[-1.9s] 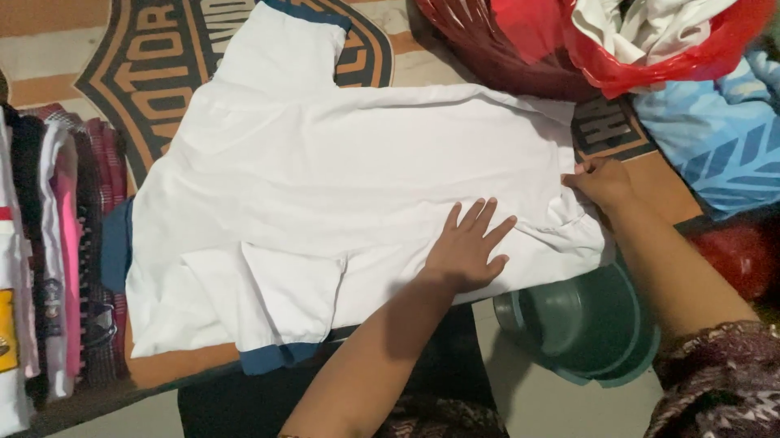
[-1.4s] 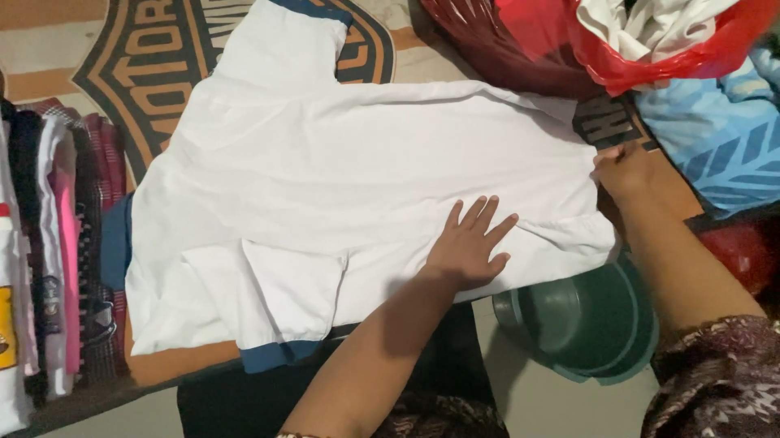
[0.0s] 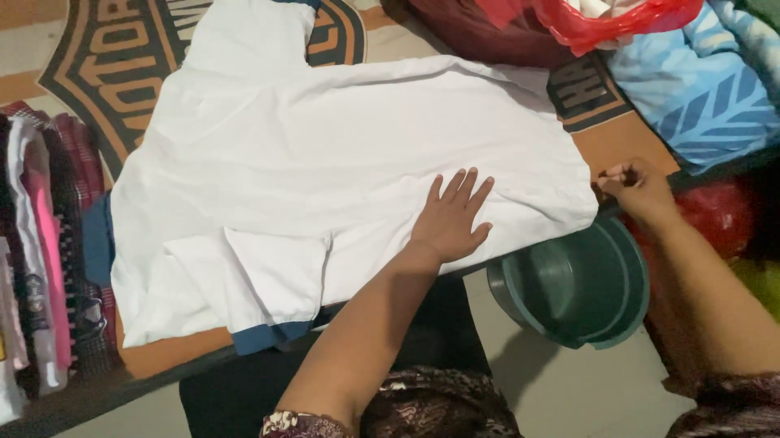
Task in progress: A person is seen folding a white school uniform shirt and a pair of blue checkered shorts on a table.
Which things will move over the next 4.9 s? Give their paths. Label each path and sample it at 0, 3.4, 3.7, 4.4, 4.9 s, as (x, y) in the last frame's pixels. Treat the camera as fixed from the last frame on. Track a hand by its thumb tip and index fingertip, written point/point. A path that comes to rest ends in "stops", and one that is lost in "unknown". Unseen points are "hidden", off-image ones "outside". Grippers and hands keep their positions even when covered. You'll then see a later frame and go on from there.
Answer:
white polo shirt with blue collar and cuffs: (341, 176) (374, 173) (368, 167) stops
left hand: (489, 224)/(490, 180) (171, 262)/(170, 254) (162, 246)/(158, 239) (153, 294)/(132, 282) (146, 306)/(124, 296)

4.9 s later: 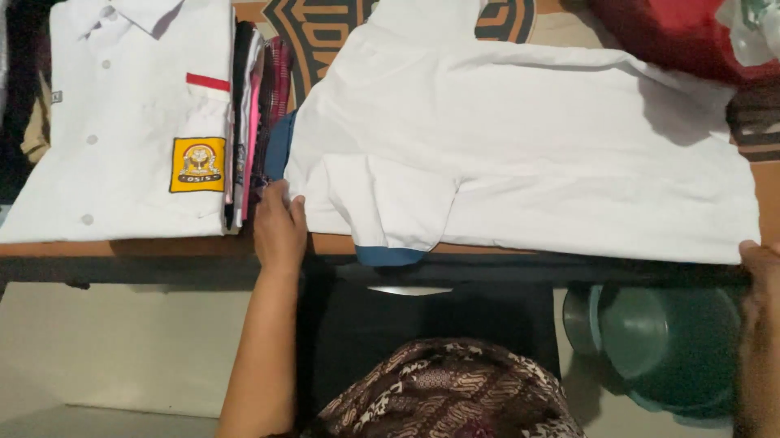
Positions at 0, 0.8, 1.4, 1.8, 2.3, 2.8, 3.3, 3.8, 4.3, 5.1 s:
white polo shirt with blue collar and cuffs: (500, 144) (494, 144) (491, 146) (492, 143) (490, 145) (492, 148) (489, 152) (481, 148) (487, 150) (494, 145)
left hand: (296, 198)/(284, 185) (342, 169)/(342, 171) (353, 181)/(350, 141) (361, 202)/(348, 141) (378, 209)/(364, 175) (395, 189)/(384, 160) (327, 199)/(315, 180) (301, 218)/(288, 198) (300, 208)/(296, 192) (400, 192)/(370, 148)
right hand: (735, 239)/(750, 237) (450, 208)/(447, 196) (451, 188)/(455, 157) (438, 203)/(437, 173) (453, 212)/(453, 184) (419, 197)/(410, 178) (390, 149)/(385, 136) (384, 133)/(384, 125) (357, 181)/(366, 142) (574, 214)/(582, 182)

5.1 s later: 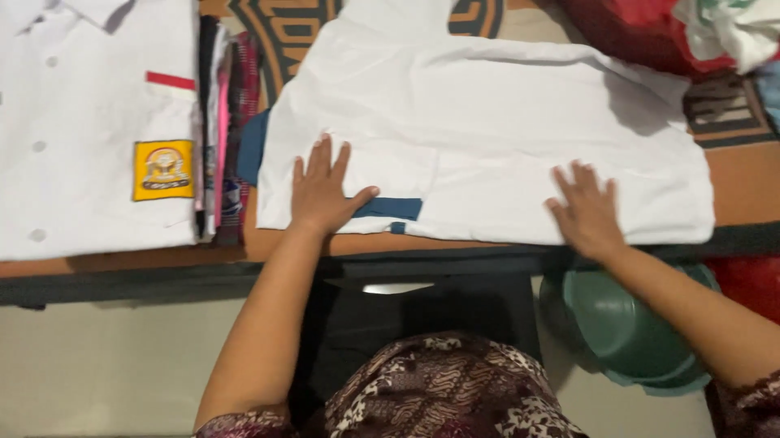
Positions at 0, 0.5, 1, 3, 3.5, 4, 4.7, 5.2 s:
white polo shirt with blue collar and cuffs: (469, 136) (469, 136) (474, 138) (467, 161) (474, 166) (475, 163) (475, 167) (476, 171)
left hand: (380, 188)/(346, 145) (375, 185)/(345, 142) (342, 110)/(325, 102) (304, 89)/(303, 78) (310, 153)/(308, 149) (323, 120)/(305, 119) (317, 116)/(331, 102) (323, 177)/(330, 160)
right hand: (550, 202)/(556, 170) (604, 189)/(614, 163) (606, 143)/(609, 126) (637, 125)/(633, 127) unknown

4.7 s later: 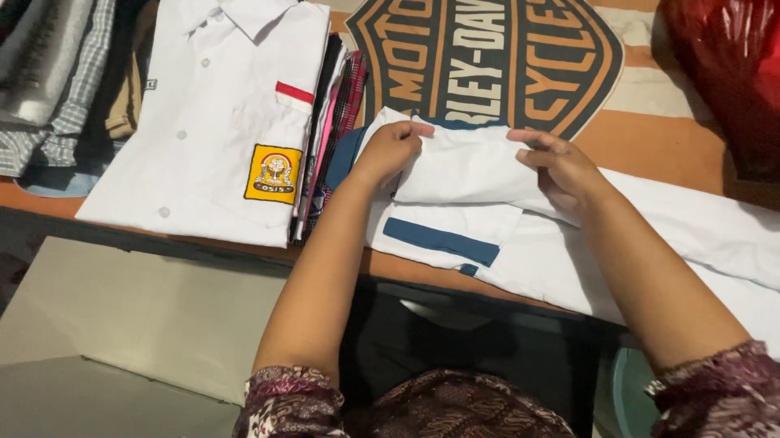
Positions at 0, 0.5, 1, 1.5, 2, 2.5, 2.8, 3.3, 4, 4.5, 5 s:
left hand: (415, 146)/(430, 134) (408, 206)/(417, 190) (414, 242)/(420, 217) (420, 249)/(415, 206) (414, 197)/(405, 177) (388, 121)/(402, 108) (389, 121)/(394, 114) (451, 142)/(442, 120) (456, 146)/(438, 113) (511, 175)/(507, 146) (511, 175)/(506, 145)
right hand: (517, 156)/(508, 132) (522, 193)/(512, 182) (515, 217)/(508, 206) (521, 229)/(509, 211) (520, 215)/(519, 180) (527, 187)/(525, 166) (552, 194)/(555, 176) (621, 214)/(640, 192) (697, 232)/(733, 215) (536, 190)/(533, 165) (662, 211)/(691, 194)

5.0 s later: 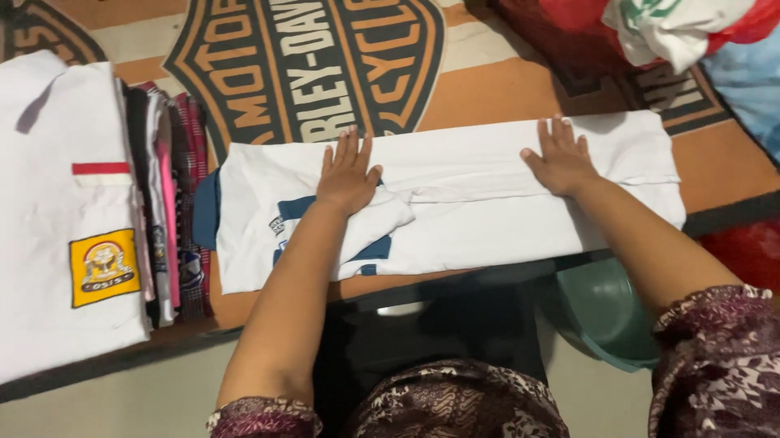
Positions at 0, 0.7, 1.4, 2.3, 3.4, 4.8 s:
left hand: (379, 164)/(367, 137) (290, 154)/(250, 139) (443, 192)/(422, 163) (497, 196)/(472, 161) (496, 202)/(472, 164) (495, 203)/(470, 164)
right hand: (523, 147)/(543, 123) (548, 129)/(572, 124) (442, 178)/(452, 149) (505, 172)/(513, 149) (623, 170)/(660, 173) (645, 172)/(645, 172)

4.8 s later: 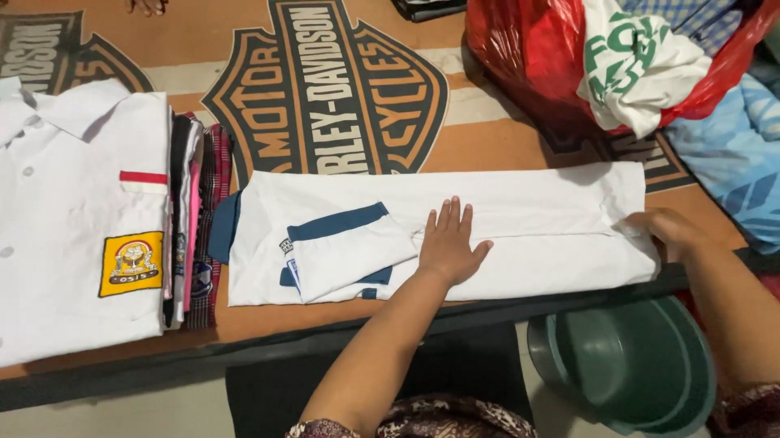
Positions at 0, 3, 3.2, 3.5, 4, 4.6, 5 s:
white polo shirt with blue collar and cuffs: (439, 236) (465, 232) (468, 231) (442, 244) (391, 247) (379, 229) (368, 236)
left hand: (490, 241)/(468, 206) (490, 213)/(478, 198) (488, 220)/(481, 203) (463, 234)/(474, 217) (258, 209)/(290, 200) (270, 214)/(301, 211) (291, 214)/(293, 209)
right hand: (624, 224)/(624, 225) (607, 88)/(654, 135) (584, 85)/(586, 107) (516, 89)/(530, 93) (356, 150)/(366, 128) (302, 228)/(312, 183) (410, 201)/(402, 183)

